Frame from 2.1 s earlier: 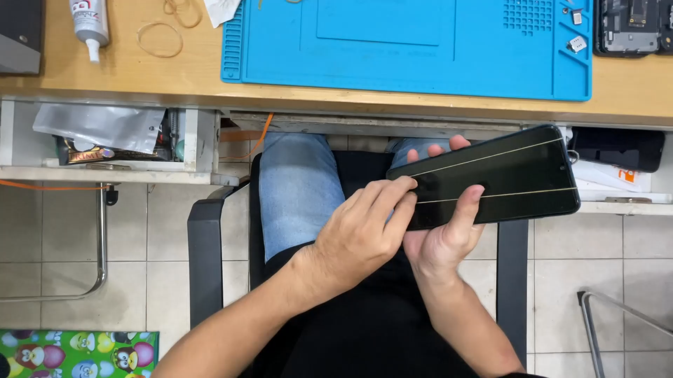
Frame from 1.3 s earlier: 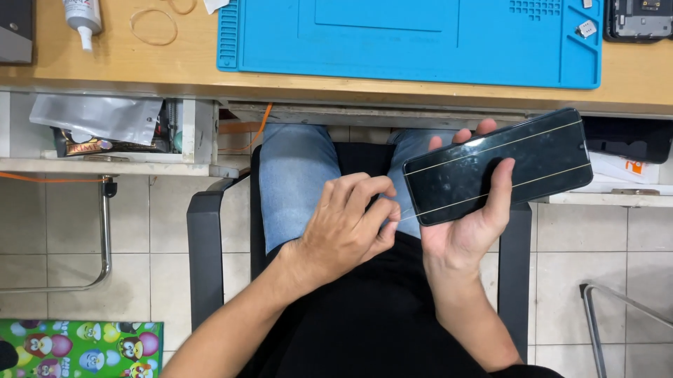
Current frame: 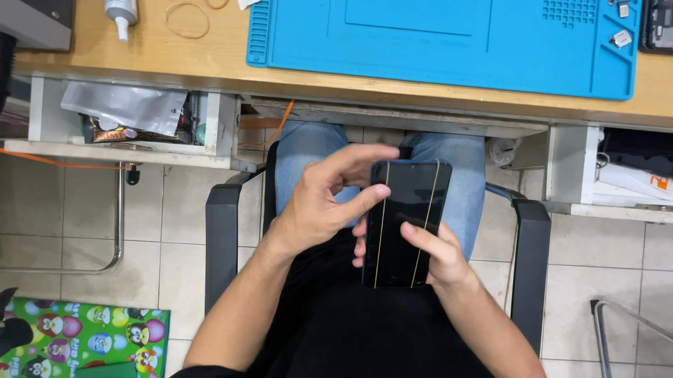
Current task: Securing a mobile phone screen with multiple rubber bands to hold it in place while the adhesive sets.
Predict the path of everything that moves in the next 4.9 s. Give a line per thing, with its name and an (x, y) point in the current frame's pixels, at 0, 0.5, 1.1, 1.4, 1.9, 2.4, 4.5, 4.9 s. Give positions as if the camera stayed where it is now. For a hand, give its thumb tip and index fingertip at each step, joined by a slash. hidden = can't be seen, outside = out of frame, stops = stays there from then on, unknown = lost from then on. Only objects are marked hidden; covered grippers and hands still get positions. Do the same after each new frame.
blue smartphone: (406, 224) (419, 179) (457, 205) outside (486, 100) (411, 178) (387, 102) (392, 198)
tan rubber band: (406, 224) (422, 181) (599, 124) outside (480, 98) (395, 183) (361, 101) (372, 213)
tan rubber band: hidden outside outside outside (400, 73) (404, 158) (389, 110) (379, 188)
left hand: (387, 190)/(397, 156) (385, 198)/(385, 198) outside outside (437, 89)/(419, 38) (380, 97)/(390, 75) (352, 250)/(350, 113) (394, 216)/(394, 192)
right hand: (401, 224)/(367, 206) (471, 216)/(547, 132) (452, 214)/(445, 167) outside (462, 142)/(504, 57) (398, 210)/(441, 111) (377, 143)/(393, 28) (369, 242)/(374, 142)

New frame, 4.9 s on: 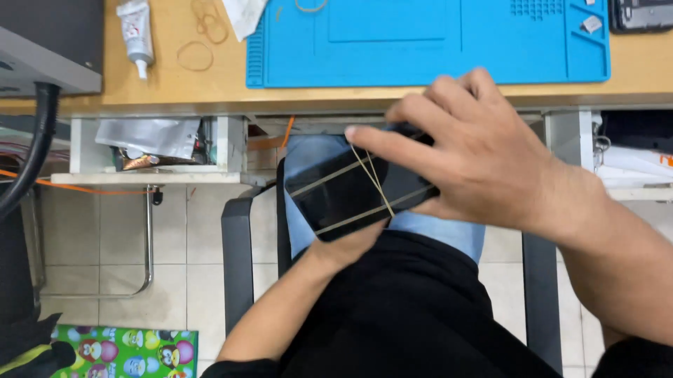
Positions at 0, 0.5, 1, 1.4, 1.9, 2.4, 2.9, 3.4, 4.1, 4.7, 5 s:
blue smartphone: (373, 178) (379, 312) (430, 20) (366, 211) (394, 244) (368, 125) (357, 201) (372, 199) (371, 166) (383, 146) (381, 75)
tan rubber band: (357, 193) (359, 333) (415, 15) (339, 225) (369, 258) (357, 118) (351, 204) (363, 201) (376, 171) (385, 152) (388, 77)
tan rubber band: (374, 181) (313, 229) (315, 214) (317, 195) (331, 195) (355, 208) (311, 208) (343, 205) (336, 167) (352, 153) (350, 101)
left hand: (389, 204)/(386, 182) (211, 83)/(229, 85) unknown
right hand: (359, 221)/(352, 131) (409, 274)/(380, 257) (432, 69)/outside (382, 243)/(356, 161) (417, 269)/(385, 211) (368, 169)/(375, 91) (355, 245)/(349, 159) (377, 238)/(350, 156) (409, 151)/(373, 161) (416, 122)/(386, 134) (464, 78)/(412, 70)

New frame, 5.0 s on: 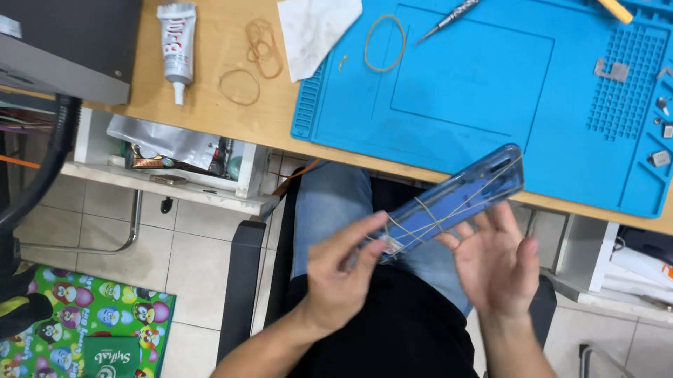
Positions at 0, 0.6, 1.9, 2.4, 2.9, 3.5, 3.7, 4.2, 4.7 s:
blue smartphone: (447, 204) (499, 264) hidden hidden (500, 268) (487, 232) (442, 200) (469, 245) (563, 237)
tan rubber band: (454, 210) (501, 264) hidden hidden (502, 266) (490, 226) (441, 194) (469, 238) (565, 231)
tan rubber band: (410, 227) (458, 285) hidden hidden (473, 295) (463, 272) (429, 238) (450, 287) (529, 275)
tan rubber band: (385, 43) (385, 43) (385, 43) (385, 43) (424, 235) (393, 192) (369, 184) (401, 223) (382, 205)
left hand: (383, 244)/(387, 220) (260, 91)/(257, 71) (429, 232)/(442, 214) (348, 122)/(366, 121) (436, 220)/(433, 216) (353, 166)/(350, 174) (300, 82)/(310, 55) (380, 224)/(385, 179) (251, 172)/(244, 149)
right hand: (534, 243)/(477, 197) (473, 284)/(479, 231) unknown

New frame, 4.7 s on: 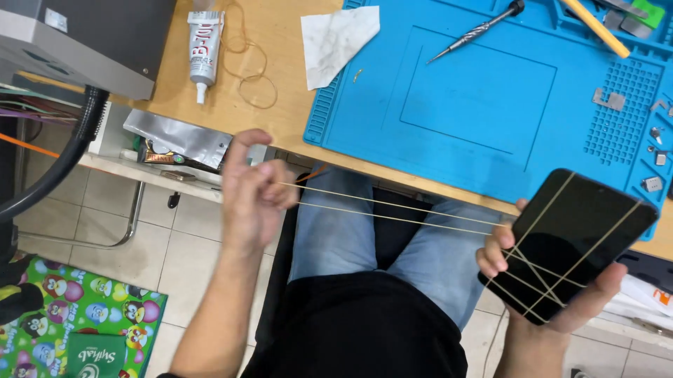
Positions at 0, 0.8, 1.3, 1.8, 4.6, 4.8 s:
blue smartphone: (568, 247) (432, 235) (401, 340) (422, 326) outside (503, 376)
tan rubber band: (570, 242) (426, 231) (381, 348) (395, 325) outside outside
tan rubber band: (534, 281) (452, 255) (449, 291) (446, 336) hidden hidden
tan rubber band: (394, 208) (375, 257) (400, 263) (446, 353) (417, 299) (483, 334)
left hand: (272, 167)/(267, 145) (387, 288)/(367, 204) (420, 207)/(417, 166) (464, 290)/(500, 257) (421, 135)/(424, 134) (409, 274)/(422, 252)
right hand: (619, 268)/(520, 207) (423, 276)/(457, 199) (402, 356)/(408, 308) (406, 345)/(441, 291) outside outside/(538, 339)

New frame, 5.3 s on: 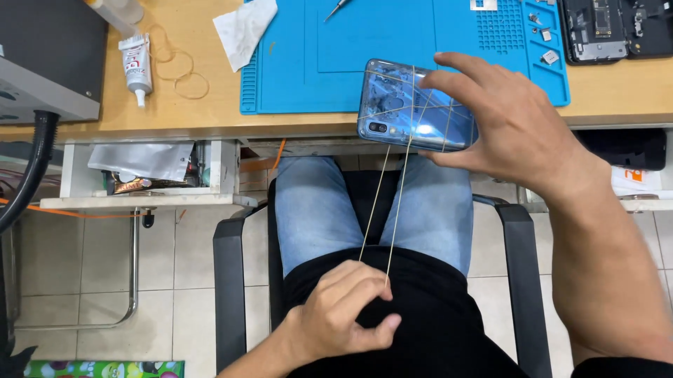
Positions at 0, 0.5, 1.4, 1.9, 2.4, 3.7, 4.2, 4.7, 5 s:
blue smartphone: (426, 107) (423, 129) (434, 140) (492, 66) (438, 95) (468, 162) (360, 186) (381, 211) (381, 207)
tan rubber band: (405, 103) (397, 124) (411, 141) (474, 62) (423, 90) (454, 162) (356, 194) (378, 214) (378, 210)
tan rubber band: (449, 121) (445, 134) (458, 158) (518, 75) (459, 110) (495, 181) (387, 198) (406, 218) (406, 214)
tan rubber band: (397, 184) (396, 180) (409, 183) (439, 167) (390, 208) (439, 170) (350, 187) (361, 214) (362, 209)
left hand: (400, 313)/(386, 299) (403, 276)/(395, 261) (408, 251)/(386, 251) (397, 326)/(392, 320) (271, 338)/(271, 336) (353, 230)/(347, 230) (344, 298)/(341, 152) (331, 244)/(315, 165) (342, 247)/(326, 162)
right hand: (429, 153)/(425, 80) (420, 174)/(416, 126) (442, 190)/(433, 109) (496, 113)/(497, 19) (436, 133)/(439, 53) (460, 199)/(471, 116) (357, 215)/(369, 143) (390, 245)/(364, 169) (402, 245)/(366, 170)

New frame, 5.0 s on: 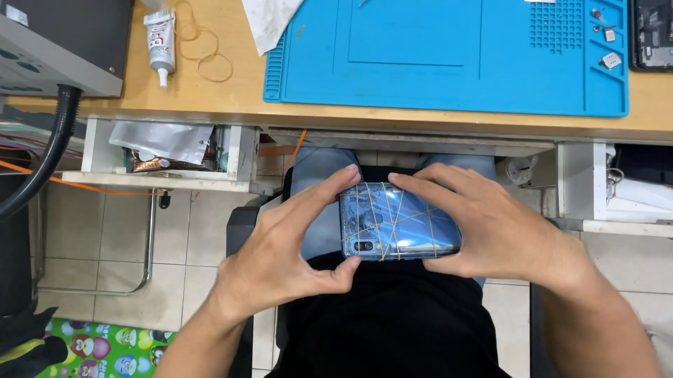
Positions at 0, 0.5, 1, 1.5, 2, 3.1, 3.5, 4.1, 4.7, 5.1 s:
blue smartphone: (405, 220) (409, 227) (395, 236) (386, 237) (391, 245) (417, 171) (401, 163) (397, 140) (393, 148) (392, 160)
tan rubber band: (402, 223) (406, 224) (392, 234) hidden hidden (418, 170) (403, 163) (402, 148) hidden hidden
tan rubber band: (431, 231) (436, 240) (415, 247) hidden hidden (408, 208) (395, 195) (404, 173) hidden hidden
tan rubber band: (384, 220) (390, 224) (383, 231) hidden hidden (418, 137) (400, 133) (398, 122) hidden hidden
left hand: (360, 260)/(351, 170) (378, 256)/(372, 195) (384, 240)/(377, 206) (387, 240)/(380, 196) (393, 237)/(380, 193) (246, 173)/(208, 162) (343, 137)/(345, 110) (410, 120)/(413, 97) (397, 105)/(392, 105) (399, 137)/(401, 111)
right hand: (422, 259)/(391, 177) (418, 268)/(390, 187) (394, 265)/(378, 203) (399, 264)/(377, 207) (405, 258)/(368, 214) (454, 158)/(386, 152) (455, 159)/(425, 148) (434, 156)/(393, 138) (396, 147)/(358, 147) (397, 151)/(360, 149)

